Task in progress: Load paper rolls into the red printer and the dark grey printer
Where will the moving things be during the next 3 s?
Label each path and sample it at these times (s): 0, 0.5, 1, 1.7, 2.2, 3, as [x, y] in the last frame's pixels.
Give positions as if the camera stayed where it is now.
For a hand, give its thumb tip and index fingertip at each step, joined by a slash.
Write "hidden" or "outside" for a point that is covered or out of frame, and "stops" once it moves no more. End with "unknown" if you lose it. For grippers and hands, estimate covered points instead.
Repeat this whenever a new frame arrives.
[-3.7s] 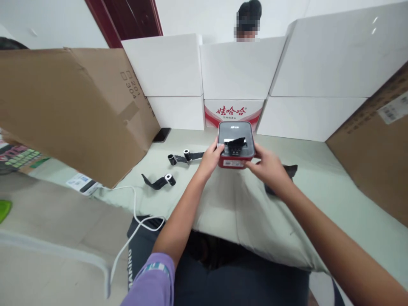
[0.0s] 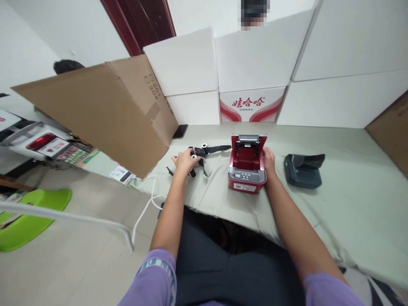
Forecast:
paper roll with long black tail: [205, 149] [205, 149] [205, 149] [205, 149] [208, 141] [241, 159]
left hand: [198, 158]/[196, 153] [194, 141]/[195, 137] [194, 149]/[194, 142] [200, 147]/[197, 143] [210, 137]/[209, 138] [229, 155]/[234, 152]

